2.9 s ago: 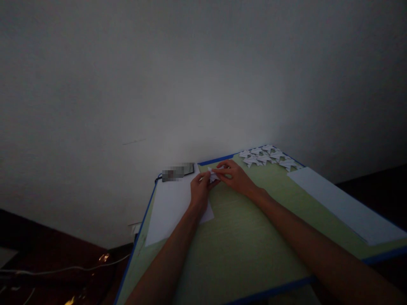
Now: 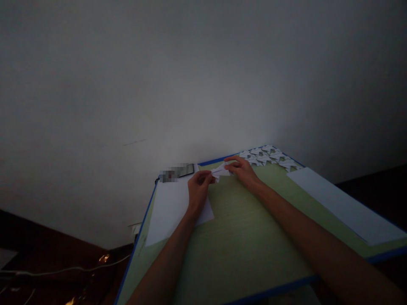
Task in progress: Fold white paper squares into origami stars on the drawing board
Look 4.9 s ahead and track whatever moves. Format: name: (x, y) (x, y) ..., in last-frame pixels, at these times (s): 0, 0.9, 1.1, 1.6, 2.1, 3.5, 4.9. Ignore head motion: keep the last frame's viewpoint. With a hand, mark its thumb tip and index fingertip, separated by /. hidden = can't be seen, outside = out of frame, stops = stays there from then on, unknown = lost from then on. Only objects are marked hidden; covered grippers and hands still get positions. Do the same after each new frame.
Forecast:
folded white paper star: (220, 171) (219, 171) (219, 172) (220, 172) (218, 174) (217, 178) (216, 182)
right hand: (224, 167)/(225, 161) (223, 168)/(223, 162) (223, 167)/(223, 163) (223, 166)/(224, 160) (219, 172)/(222, 166) (217, 177)/(215, 166) (215, 179)/(213, 169)

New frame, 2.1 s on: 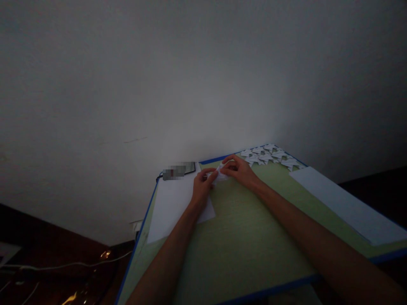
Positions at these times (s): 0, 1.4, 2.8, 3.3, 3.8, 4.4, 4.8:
folded white paper star: (219, 172) (219, 176) (217, 180) (218, 179) (217, 181) (219, 174) (220, 171)
right hand: (221, 171)/(223, 164) (218, 175)/(216, 164) (217, 177)/(214, 167) (216, 175)/(216, 165) (216, 176)/(214, 166) (219, 172)/(218, 163) (221, 167)/(222, 158)

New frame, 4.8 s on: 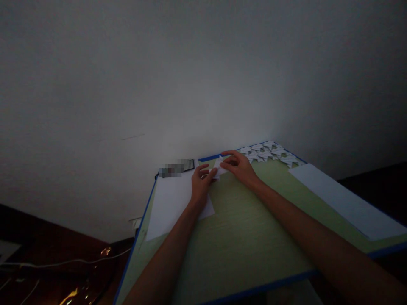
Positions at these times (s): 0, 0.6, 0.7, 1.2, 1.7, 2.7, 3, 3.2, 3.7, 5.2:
folded white paper star: (219, 168) (219, 167) (219, 167) (220, 167) (219, 167) (222, 160) (223, 162) (222, 163) (217, 166) (217, 177)
left hand: (216, 168)/(210, 165) (216, 169)/(211, 174) (216, 169)/(212, 175) (215, 167)/(216, 172) (216, 168)/(215, 171) (211, 167)/(210, 164) (216, 170)/(214, 168) (215, 170)/(214, 169) (212, 167)/(210, 168) (216, 169)/(216, 166)
right hand: (220, 164)/(221, 155) (220, 164)/(221, 160) (219, 164)/(221, 161) (222, 162)/(223, 159) (219, 165)/(221, 162) (227, 156)/(229, 157) (225, 158)/(228, 157) (225, 159)/(227, 159) (221, 164)/(226, 163) (217, 167)/(216, 166)

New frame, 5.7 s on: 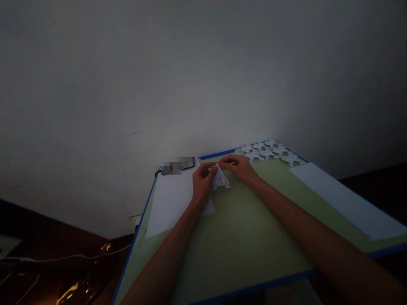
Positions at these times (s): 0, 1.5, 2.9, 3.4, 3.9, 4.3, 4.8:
folded white paper star: (219, 177) (221, 180) (219, 180) (219, 179) (212, 168) (215, 163) (215, 162)
left hand: (218, 167)/(216, 165) (222, 169)/(219, 169) (221, 169)/(218, 168) (221, 169)/(217, 167) (213, 163)/(205, 160) (215, 166)/(214, 169) (217, 166)/(217, 168)
right hand: (220, 164)/(219, 164) (220, 166)/(220, 168) (220, 167)/(219, 168) (219, 165)/(219, 167) (215, 173)/(219, 179) (217, 168)/(220, 174) (218, 165)/(220, 172)

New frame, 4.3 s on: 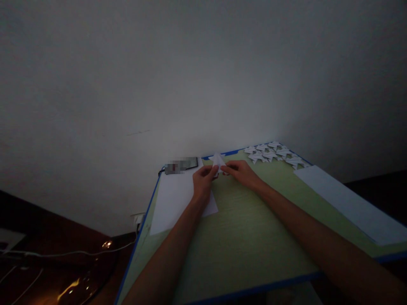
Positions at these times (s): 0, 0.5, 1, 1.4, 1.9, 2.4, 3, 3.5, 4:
right hand: (221, 168)/(223, 174) (221, 166)/(223, 172) (220, 166)/(222, 173) (219, 167)/(222, 173) (221, 167)/(223, 173) (220, 168)/(222, 163) stops

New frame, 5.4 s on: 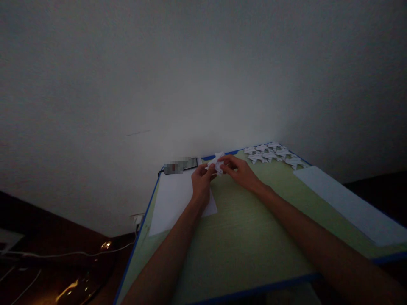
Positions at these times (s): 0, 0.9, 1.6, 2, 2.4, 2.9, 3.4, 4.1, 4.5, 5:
folded white paper star: (217, 164) (215, 170) (214, 173) (214, 173) (214, 174) (216, 175) (213, 174) (216, 174) (216, 173) (212, 166)
left hand: (215, 163)/(212, 165) (213, 164)/(207, 167) (213, 167)/(206, 168) (212, 167)/(206, 168) (214, 168)/(208, 169) (214, 169)/(209, 169) (212, 167)/(207, 168) (213, 168)/(207, 168) (214, 168)/(208, 168) (208, 163)/(200, 165)
right hand: (221, 167)/(218, 163) (214, 176)/(218, 174) (215, 180)/(217, 181) (215, 177)/(216, 179) (217, 179)/(218, 178) (217, 181)/(220, 183) (214, 177)/(215, 177) (216, 178)/(218, 181) (217, 177)/(218, 180) (217, 168)/(228, 167)

